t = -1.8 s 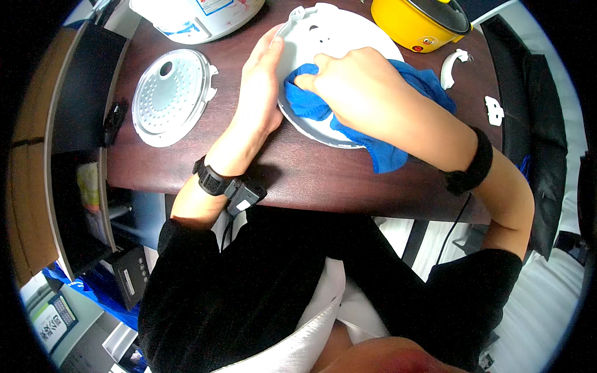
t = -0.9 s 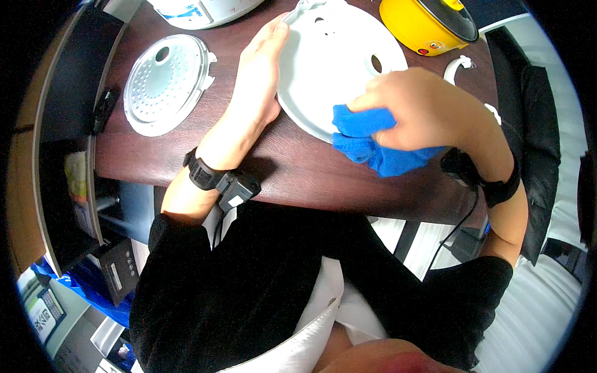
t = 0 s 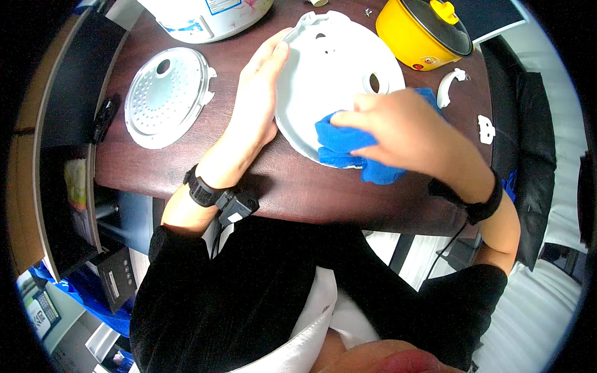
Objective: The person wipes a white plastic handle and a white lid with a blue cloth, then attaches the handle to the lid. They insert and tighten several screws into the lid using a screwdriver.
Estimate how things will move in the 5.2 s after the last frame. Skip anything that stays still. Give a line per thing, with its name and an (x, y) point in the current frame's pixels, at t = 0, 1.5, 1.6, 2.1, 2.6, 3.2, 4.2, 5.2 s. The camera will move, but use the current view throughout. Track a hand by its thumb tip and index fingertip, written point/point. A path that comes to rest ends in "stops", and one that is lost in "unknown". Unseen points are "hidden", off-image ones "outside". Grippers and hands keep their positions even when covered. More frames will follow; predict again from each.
white plastic rice cooker lid: (338, 86) (338, 91) (339, 90) (337, 89) (329, 94) (328, 93) (329, 103) (334, 92)
blue cloth: (364, 145) (392, 116) (391, 115) (389, 101) (377, 102) (378, 108) (379, 114) (426, 105)
left hand: (283, 45)/(296, 33) (288, 48)/(295, 36) (289, 45)/(296, 35) (290, 43)/(297, 31) (291, 50)/(300, 36) (292, 51)/(297, 35) (296, 57)/(305, 44) (285, 48)/(292, 35)
right hand: (363, 148)/(343, 123) (378, 60)/(378, 55) (372, 59)/(373, 52) (360, 43)/(351, 23) (348, 45)/(334, 24) (333, 48)/(346, 37) (337, 54)/(341, 44) (431, 53)/(425, 46)

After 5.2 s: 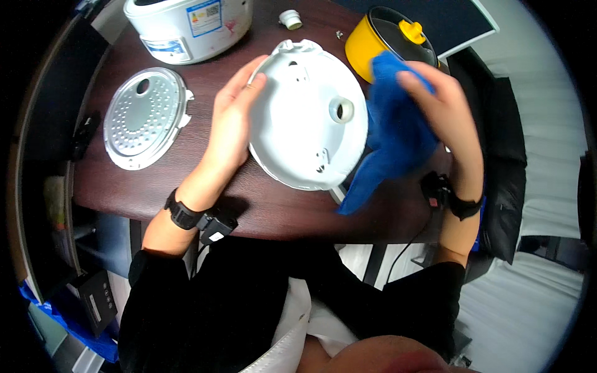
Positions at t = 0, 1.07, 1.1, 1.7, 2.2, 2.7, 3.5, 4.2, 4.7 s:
white plastic rice cooker lid: (308, 117) (283, 71) (282, 71) (290, 75) (306, 81) (309, 81) (303, 73) (295, 66) (298, 66)
blue cloth: (394, 129) (449, 173) stops
curved white plastic handle: hidden (415, 103) (414, 103) (466, 111) (460, 115) (443, 61) (421, 80) (434, 80) (415, 79)
left hand: (265, 75)/(272, 61) (213, 57)/(214, 42) (214, 57)/(214, 42) (233, 64)/(227, 39) (241, 71)/(242, 46) (239, 63)/(241, 43) (251, 78)/(279, 78) (270, 81)/(319, 127) (222, 75)/(262, 78)
right hand: (400, 78)/(395, 70) (419, 92)/(435, 109) (415, 88)/(432, 107) (473, 112)/(465, 113) (466, 136)/(455, 118) (428, 65)/(420, 70) (383, 69)/(393, 49) (399, 59)/(405, 34) (390, 61)/(375, 54)

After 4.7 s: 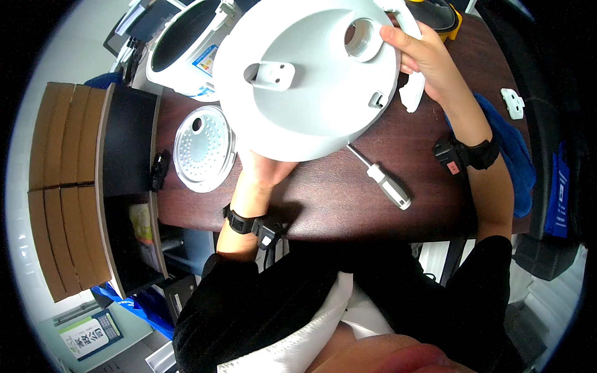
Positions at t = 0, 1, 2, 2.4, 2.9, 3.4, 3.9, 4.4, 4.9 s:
white plastic rice cooker lid: (308, 75) (319, 88) (300, 87) (302, 89) (313, 92) (312, 92) (313, 92) (321, 98) (309, 87)
curved white plastic handle: (411, 42) (392, 52) (365, 50) (343, 67) (343, 72) (344, 71) (347, 73) (344, 76) (328, 67)
left hand: (237, 109)/(286, 95) (286, 120)/(299, 92) (295, 125)/(296, 96) (306, 130)/(308, 101) (318, 139)/(321, 112) (314, 135)/(317, 107) (322, 144)/(322, 113) (313, 133)/(319, 105) (243, 106)/(267, 80)
right hand: (384, 35)/(376, 32) (370, 32)/(365, 21) (350, 70)/(357, 55) (337, 89)/(343, 71) (328, 96)/(342, 73) (331, 93)/(338, 70) (329, 97)/(341, 73) (341, 79)/(333, 57) (374, 57)/(378, 37)

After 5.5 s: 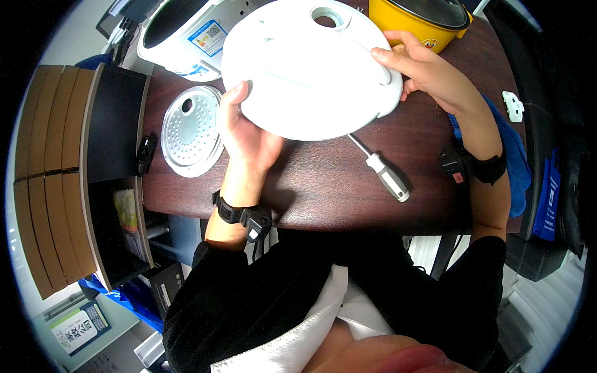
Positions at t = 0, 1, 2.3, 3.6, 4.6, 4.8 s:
white plastic rice cooker lid: (312, 69) (310, 68) (295, 79) (273, 91) stops
left hand: (240, 83)/(263, 60) (234, 81)/(261, 58) (190, 101)/(242, 60) (200, 91)/(242, 75) stops
right hand: (375, 52)/(378, 40) (376, 68)/(375, 36) (357, 122)/(351, 119) (361, 49)/(374, 49) (316, 101)/(317, 97) (318, 100)/(322, 95)

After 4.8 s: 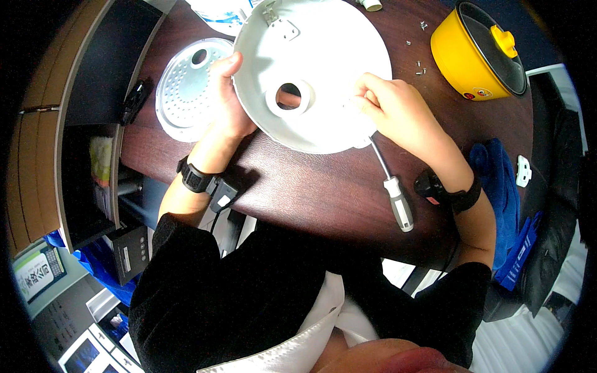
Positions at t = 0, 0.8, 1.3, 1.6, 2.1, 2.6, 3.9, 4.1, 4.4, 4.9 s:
small metal screw: (352, 99) (355, 103) (354, 105) (357, 108) (357, 110) (358, 110) hidden hidden hidden hidden
right hand: (357, 101)/(361, 96) (365, 99)/(371, 98) (362, 108)/(369, 107) (364, 103)/(369, 102) (367, 112)/(369, 106) (360, 109)/(370, 111) (357, 113)/(368, 112) (360, 115)/(370, 112) (358, 117)/(367, 116) (358, 114)/(368, 117)

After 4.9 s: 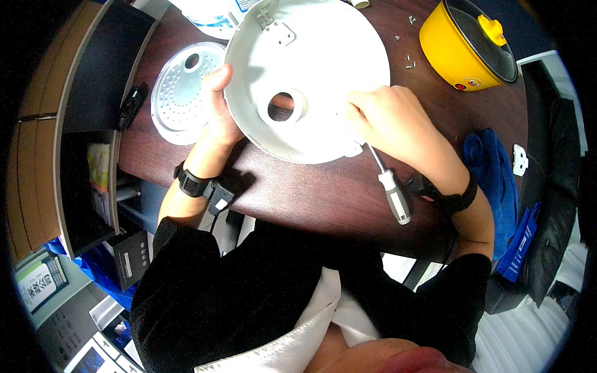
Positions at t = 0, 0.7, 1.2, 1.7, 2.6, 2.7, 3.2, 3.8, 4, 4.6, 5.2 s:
white plastic rice cooker lid: (307, 81) (308, 81) (308, 81) (309, 82) (309, 82) (308, 82) (308, 83) (309, 82) (294, 68) (286, 62) (287, 60)
small metal screw: hidden hidden hidden (348, 107) (349, 108) (349, 108) (349, 108) (348, 108) (342, 87) (338, 73) (344, 71)
left hand: (221, 60)/(269, 54) (224, 60)/(273, 50) (225, 56)/(270, 49) (226, 57)/(267, 48) (226, 59)/(271, 49) (226, 59)/(271, 49) (226, 70)/(268, 50) (222, 65)/(260, 51) (207, 62)/(243, 42) (187, 67)/(229, 38) (185, 70)/(245, 44)
right hand: (349, 109)/(360, 112) (351, 111)/(354, 105) (351, 111)/(357, 106) (353, 110)/(360, 106) (355, 112)/(358, 105) (355, 112)/(358, 106) (354, 111)/(361, 107) (350, 111)/(364, 110) (365, 87)/(393, 94) (356, 65)/(338, 88) (358, 66)/(346, 83)

